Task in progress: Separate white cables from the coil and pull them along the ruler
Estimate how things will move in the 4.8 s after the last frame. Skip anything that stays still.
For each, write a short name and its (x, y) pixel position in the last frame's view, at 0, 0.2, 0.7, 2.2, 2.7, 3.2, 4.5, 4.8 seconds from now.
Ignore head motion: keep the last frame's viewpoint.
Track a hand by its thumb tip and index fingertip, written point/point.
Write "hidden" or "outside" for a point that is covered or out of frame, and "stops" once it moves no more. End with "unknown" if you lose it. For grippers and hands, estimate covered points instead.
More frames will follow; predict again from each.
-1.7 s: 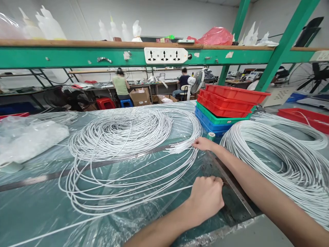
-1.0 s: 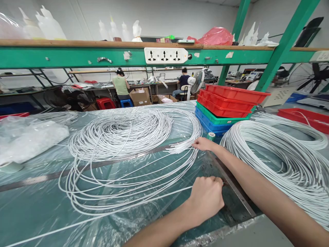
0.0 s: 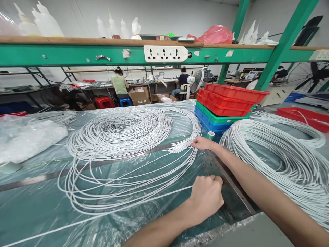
single white cable: (116, 210) (116, 210) (116, 203) (187, 131) (200, 124) hidden hidden hidden
single white cable: hidden hidden hidden hidden hidden (117, 172) hidden outside
looped bundle of white cables: (133, 197) (133, 197) (133, 197) (174, 176) (136, 196) (133, 193) (157, 188) (141, 190)
left hand: (215, 189)/(217, 189) (215, 189)/(217, 189) (215, 189)/(217, 189) (190, 152)/(181, 140) unknown
right hand: (192, 145)/(196, 148) (192, 145)/(196, 149) (192, 145)/(196, 149) (182, 127)/(183, 135) (195, 126)/(193, 132) (196, 135)/(201, 142) (194, 148)/(199, 153) (197, 139)/(195, 143)

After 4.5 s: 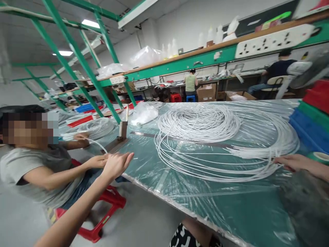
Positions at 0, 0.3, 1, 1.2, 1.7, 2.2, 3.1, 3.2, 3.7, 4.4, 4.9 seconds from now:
single white cable: (100, 145) (122, 154) (197, 166) (207, 174) (218, 171) (206, 168) (197, 166) stops
looped bundle of white cables: (208, 172) (197, 162) (191, 161) (191, 161) (192, 162) (189, 162) stops
left hand: (134, 154)/(131, 158) (151, 162)/(147, 164) (302, 202)/(299, 204) (321, 217)/(311, 220) (315, 200)/(303, 207) (310, 200)/(303, 207) (308, 202)/(304, 209) (308, 202)/(304, 209) (310, 203)/(304, 209) (309, 204)/(302, 208) (306, 203)/(304, 209)
right hand: (270, 156)/(277, 165) (282, 145)/(276, 148) (280, 144)/(277, 148) (278, 144)/(275, 148) (272, 141)/(275, 147) (277, 145)/(275, 149) (276, 151)/(280, 156) (276, 151)/(280, 156) (276, 152)/(280, 157) stops

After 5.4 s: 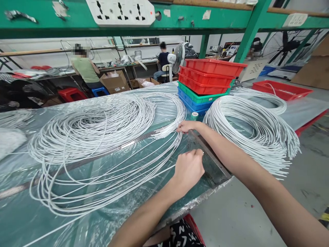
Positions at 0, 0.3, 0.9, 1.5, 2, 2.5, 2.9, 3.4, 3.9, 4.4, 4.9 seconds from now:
single white cable: (118, 198) (119, 198) (120, 197) (119, 197) (120, 197) (119, 197) (127, 206) (126, 205) (122, 206) (116, 212) (94, 211)
looped bundle of white cables: (113, 192) (113, 192) (113, 192) (112, 192) (113, 192) (113, 192) (113, 192) (112, 192) (108, 196) (103, 202) (103, 201)
left hand: (197, 155)/(198, 161) (198, 156)/(200, 161) (198, 157)/(200, 161) (198, 158)/(200, 162) (196, 158)/(199, 161) (197, 159)/(200, 161) (199, 158)/(200, 161) (200, 156)/(201, 161) (170, 131)/(173, 125) (171, 133)/(173, 133) (157, 145)/(156, 136)
right hand: (177, 131)/(180, 134) (177, 131)/(180, 134) (177, 132)/(179, 135) (176, 132)/(180, 134) (176, 132)/(180, 135) (176, 133)/(180, 135) (176, 133)/(180, 135) (177, 133)/(180, 135) (166, 120)/(171, 124) (166, 127)/(170, 133) (182, 114)/(183, 117)

